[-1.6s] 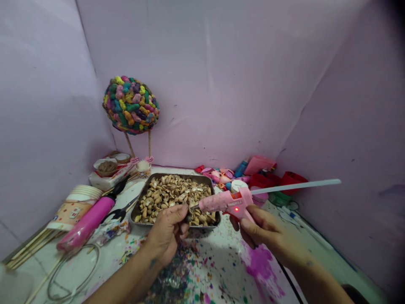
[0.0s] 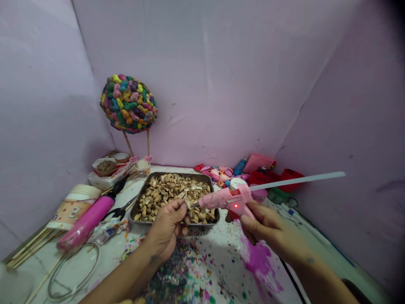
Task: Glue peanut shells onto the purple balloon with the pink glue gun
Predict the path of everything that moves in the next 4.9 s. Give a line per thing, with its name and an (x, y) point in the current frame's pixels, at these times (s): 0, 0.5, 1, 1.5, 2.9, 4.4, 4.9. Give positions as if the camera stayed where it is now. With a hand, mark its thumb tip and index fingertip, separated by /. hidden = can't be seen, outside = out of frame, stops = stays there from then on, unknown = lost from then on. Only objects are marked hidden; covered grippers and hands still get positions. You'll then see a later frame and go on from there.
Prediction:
peanut shell: (188, 204) (189, 204) (188, 203) (188, 203) (185, 200) (149, 174) (115, 164)
left hand: (193, 205)/(187, 209) (194, 206)/(188, 208) (193, 205)/(188, 209) (192, 204)/(187, 207) (188, 202)/(184, 205) (153, 178)/(148, 180) (118, 171)/(114, 171)
right hand: (239, 214)/(234, 219) (238, 216)/(235, 224) (236, 216)/(238, 224) (239, 216)/(242, 224) unknown

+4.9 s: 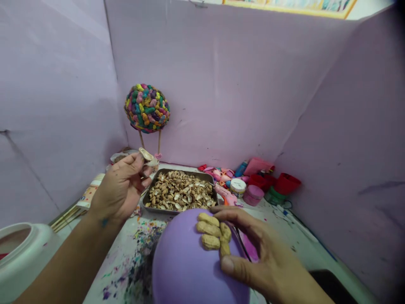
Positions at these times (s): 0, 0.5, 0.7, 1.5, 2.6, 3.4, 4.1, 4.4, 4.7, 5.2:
purple balloon: (199, 266) (202, 298) (205, 303) outside outside outside (202, 295) (204, 298) stops
peanut shell: (146, 155) (167, 224) (188, 247) (186, 238) (192, 269) (192, 278) (194, 265) hidden hidden hidden
left hand: (147, 160)/(145, 160) (168, 230)/(170, 216) (192, 251)/(189, 245) (186, 239)/(187, 231) (195, 274)/(196, 269) (189, 284)/(193, 289) (167, 278)/(189, 280) (177, 284)/(193, 276) (188, 284)/(199, 274) (194, 284)/(204, 285)
right hand: (218, 265)/(214, 221) (199, 303)/(205, 241) outside/(208, 241) (226, 299)/(220, 248) outside/(219, 249) (230, 302)/(210, 252) outside/(200, 228) outside/(200, 233) outside/(198, 237) outside/(199, 237)

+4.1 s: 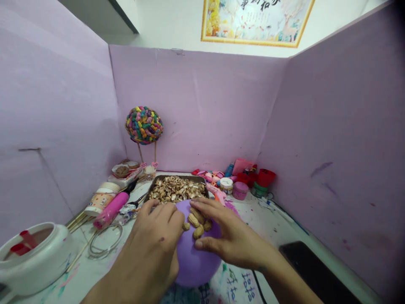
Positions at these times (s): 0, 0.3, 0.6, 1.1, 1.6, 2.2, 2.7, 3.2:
peanut shell: (186, 225) hidden hidden hidden (196, 227) (198, 230) stops
left hand: (167, 233)/(183, 235) (174, 236)/(186, 234) (182, 234)/(190, 232) (186, 233)/(193, 237) (182, 223)/(195, 227) (184, 233)/(198, 238) (184, 223)/(194, 230) (188, 228)/(197, 235)

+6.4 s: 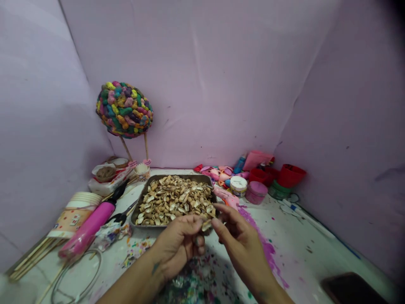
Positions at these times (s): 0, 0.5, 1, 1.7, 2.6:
pink glue gun: (228, 198) (228, 198) (233, 202) (229, 194) (244, 230)
peanut shell: (207, 225) (203, 220) (193, 215) (204, 224) (196, 214)
left hand: (206, 223)/(203, 224) (205, 222)/(196, 228) (194, 215)/(186, 218) (204, 228)/(198, 232) (196, 217)/(188, 221)
right hand: (213, 222)/(211, 211) (226, 210)/(223, 213) (232, 215)/(235, 222) (207, 216)/(212, 217) (248, 247)/(231, 246)

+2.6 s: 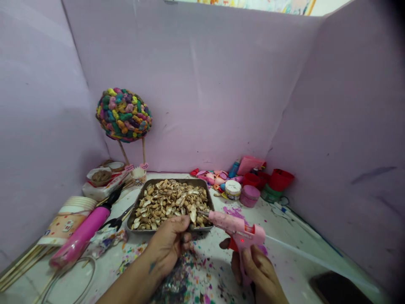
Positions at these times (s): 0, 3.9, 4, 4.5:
pink glue gun: (239, 231) hidden (241, 241) (239, 242)

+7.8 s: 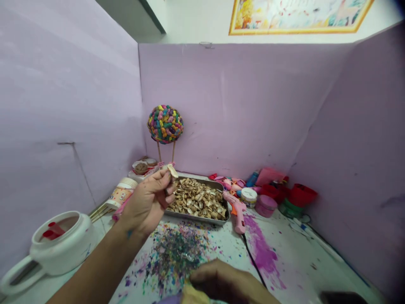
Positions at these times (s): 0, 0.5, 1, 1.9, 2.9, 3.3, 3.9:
purple balloon: (172, 300) (206, 295) (237, 290) (222, 279) (221, 281) (214, 287) (222, 272)
peanut shell: hidden hidden (260, 283) (225, 277) (215, 278) (193, 276) (209, 240)
peanut shell: (172, 171) (165, 167) (136, 163) (206, 253) (202, 262) (190, 253) (200, 240)
left hand: (174, 177)/(172, 175) (163, 174)/(162, 171) (135, 171)/(135, 171) (202, 253)/(203, 261) (202, 222)/(200, 221) (200, 232)/(201, 234) (192, 238)/(196, 244)

